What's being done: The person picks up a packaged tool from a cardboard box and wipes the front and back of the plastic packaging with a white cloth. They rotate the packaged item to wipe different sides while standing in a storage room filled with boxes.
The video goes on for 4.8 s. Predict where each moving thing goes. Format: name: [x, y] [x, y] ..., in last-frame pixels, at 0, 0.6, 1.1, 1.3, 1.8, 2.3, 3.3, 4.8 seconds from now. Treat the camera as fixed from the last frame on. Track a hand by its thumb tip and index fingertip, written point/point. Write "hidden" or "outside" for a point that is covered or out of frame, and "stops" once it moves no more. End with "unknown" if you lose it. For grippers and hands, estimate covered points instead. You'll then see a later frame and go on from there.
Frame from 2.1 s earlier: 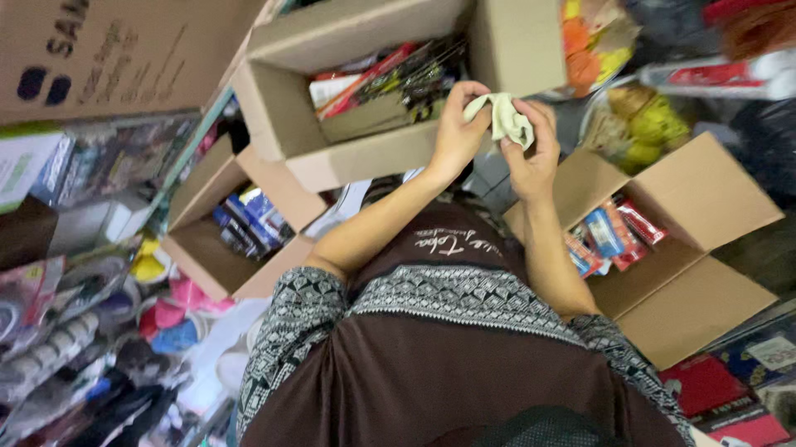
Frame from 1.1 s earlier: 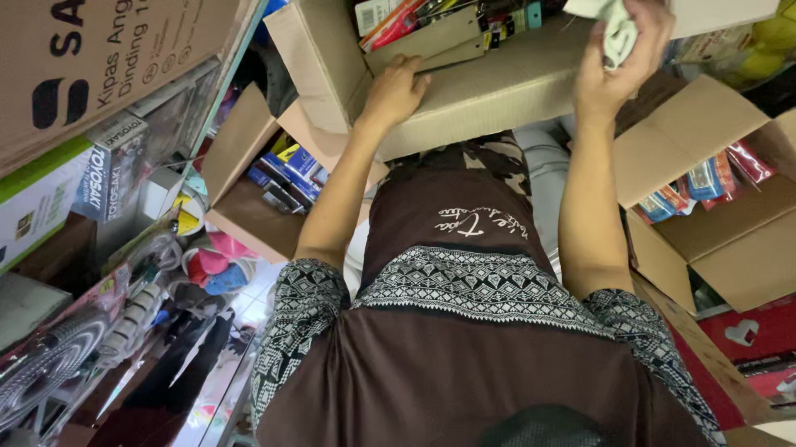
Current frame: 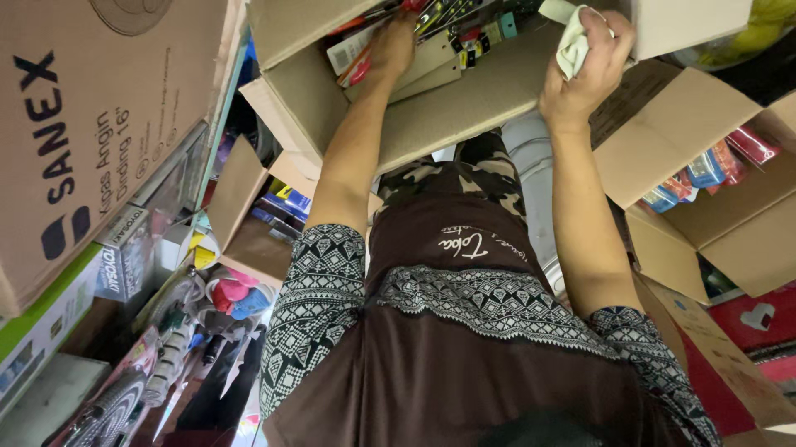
white cloth: [571, 40] [640, 56] [670, 150] [656, 163] [736, 211] [722, 144] outside [602, 228]
packaged yellow-handled pliers: [435, 12] [528, 26] [637, 78] [624, 123] [630, 127] [683, 165] [649, 131] [626, 104]
left hand: [413, 33]/[413, 17] [472, 83]/[470, 65] [607, 127]/[633, 57] [595, 130]/[701, 119] [633, 136]/[672, 85] [655, 208]/[699, 133] [629, 106]/[695, 94] [583, 64]/[694, 21]
right hand: [564, 45]/[586, 13] [622, 62]/[666, 31] [626, 160]/[646, 122] [617, 173]/[640, 140] [699, 222]/[721, 223] [728, 132]/[709, 127] [770, 198]/outside [595, 237]/[594, 226]

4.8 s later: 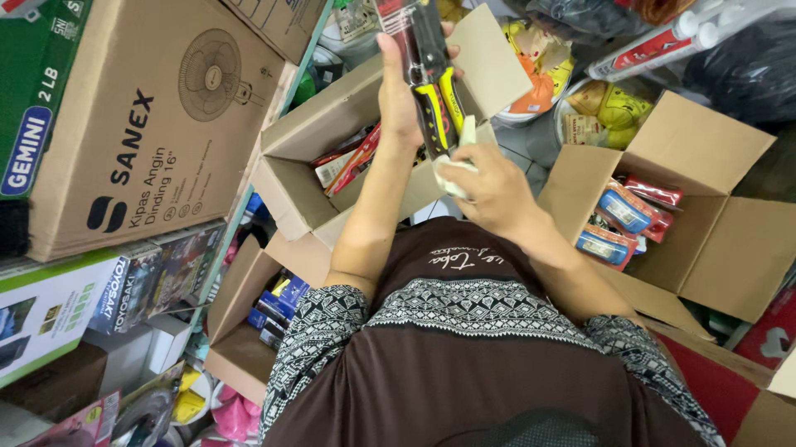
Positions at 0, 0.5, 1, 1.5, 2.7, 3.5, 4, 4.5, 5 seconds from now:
white cloth: [454, 171] [465, 133] [491, 119] [508, 141] [765, 72] outside outside outside outside
packaged yellow-handled pliers: [427, 72] [428, 68] [430, 81] [436, 64] outside outside outside outside outside
left hand: [377, 38]/[438, 19] [370, 56]/[437, 19] [362, 51]/[448, 24] [373, 45]/[434, 9] [707, 83]/outside outside outside outside outside
right hand: [457, 187]/[442, 164] [456, 145]/[450, 106] [488, 125]/[489, 89] [499, 158]/[500, 121] [733, 57]/outside outside outside outside outside

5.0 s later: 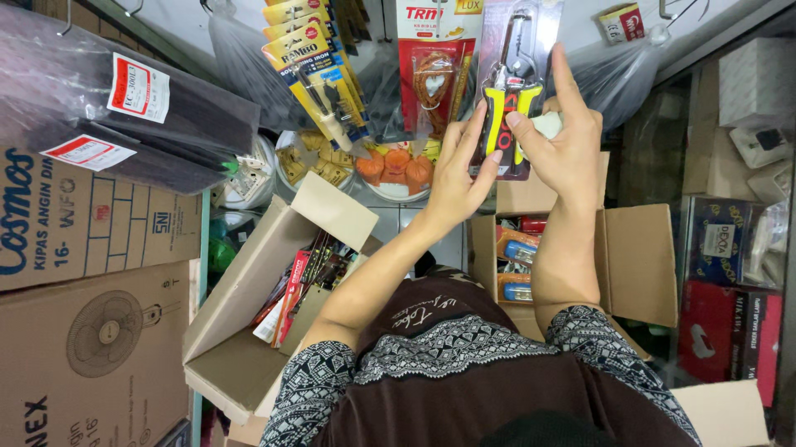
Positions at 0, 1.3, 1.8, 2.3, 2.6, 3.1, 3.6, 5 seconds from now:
white cloth: [546, 125] [519, 70] [476, 176] [356, 281] [333, 275] [325, 265] stops
packaged yellow-handled pliers: [514, 84] [502, 21] hidden hidden hidden hidden hidden hidden
left hand: [495, 155]/[481, 102] [501, 98]/[481, 69] [435, 220]/[429, 186] [323, 312]/[309, 293] [305, 318]/[292, 304] [309, 304]/[310, 282] [323, 307]/[323, 304] [321, 309]/[322, 297]
right hand: [511, 116]/[561, 46] [495, 60]/[541, 15] [468, 166]/[476, 150] [346, 282]/[344, 273] [322, 277]/[320, 269] [319, 263]/[317, 256] [312, 262]/[311, 255] [314, 258]/[313, 252]

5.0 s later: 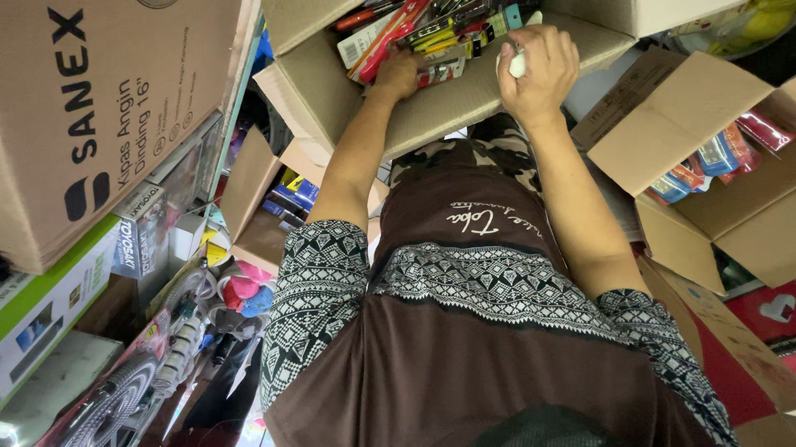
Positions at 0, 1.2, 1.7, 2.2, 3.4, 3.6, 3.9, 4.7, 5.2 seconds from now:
white cloth: [519, 63] [524, 62] [551, 58] [565, 139] [538, 117] [500, 160] [609, 138] [559, 176] [608, 179]
packaged blue-handled tool: hidden [450, 38] [414, 62] [486, 82] [505, 85] [482, 84] [523, 119] [487, 73] [445, 45]
left hand: [414, 77]/[421, 60] [429, 71]/[429, 35] [432, 64]/[431, 29] [465, 54]/[509, 64] [497, 50]/[534, 14] [461, 25]/outside [512, 49]/[558, 31] outside outside
right hand: [506, 45]/[516, 37] [515, 47]/[521, 36] [582, 35]/[570, 24] [546, 148]/[595, 105] [531, 131]/[538, 107] [497, 180]/[489, 165] [609, 140]/[648, 113] [560, 188]/[564, 172] [595, 184]/[600, 166]

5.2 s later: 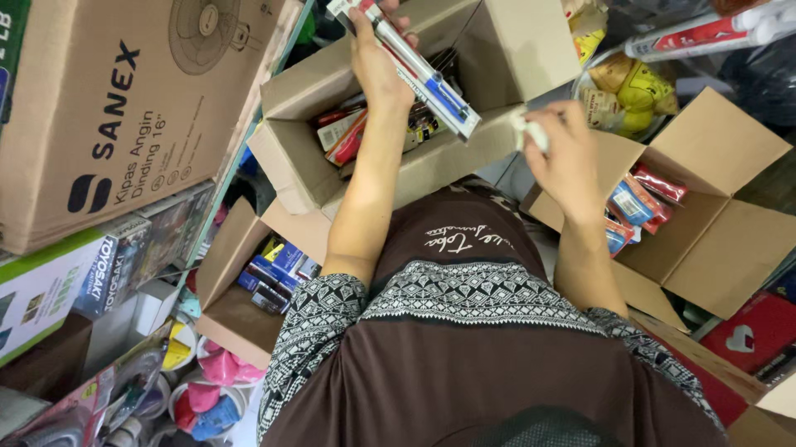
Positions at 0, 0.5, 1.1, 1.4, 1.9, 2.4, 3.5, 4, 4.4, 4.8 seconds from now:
white cloth: [532, 132] [514, 137] [535, 151] [567, 145] [569, 150] outside outside outside [651, 15] [578, 76]
packaged blue-handled tool: [408, 65] [444, 56] [499, 75] [530, 94] [617, 64] outside outside outside hidden hidden
left hand: [353, 14]/[384, 5] [402, 6]/outside [489, 23]/[524, 24] [548, 36]/[575, 38] [652, 26]/[681, 18] outside outside outside [627, 26]/outside [548, 99]/[564, 51]
right hand: [525, 139]/[525, 121] [511, 139]/[516, 117] [521, 157]/[527, 147] [555, 135]/[572, 118] [556, 140]/[558, 133] outside outside outside outside [563, 66]/[576, 51]

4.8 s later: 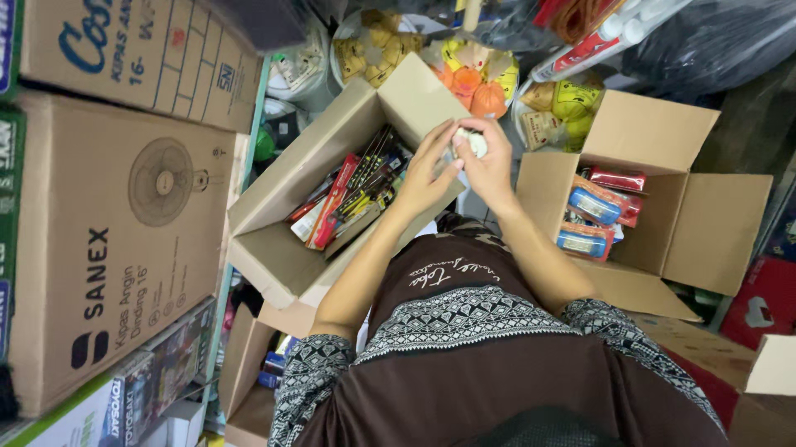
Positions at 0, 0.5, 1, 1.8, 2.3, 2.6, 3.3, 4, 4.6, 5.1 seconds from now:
white cloth: [474, 142] [413, 237] [394, 237] [379, 223] [378, 218] [379, 217] [376, 219] [310, 244] [321, 233] [333, 241]
packaged blue-handled tool: hidden hidden hidden hidden hidden hidden [333, 234] [340, 254] [339, 243] [342, 250]
left hand: [459, 166]/[456, 125] [409, 254]/[396, 225] [388, 270]/[381, 250] [330, 253]/[334, 244] [342, 258]/[342, 258] [337, 254]/[339, 254] [321, 236]/[318, 233] [330, 241]/[352, 228] [330, 241]/[347, 220] [327, 225]/[350, 219]
right hand: [459, 138]/[464, 123] [400, 237]/[402, 223] [391, 237]/[388, 227] [373, 219]/[374, 212] [372, 214]/[373, 207] [371, 213]/[373, 204] [375, 212]/[376, 199] [326, 250]/[306, 231] [339, 248]/[319, 226] [349, 266]/[328, 241]

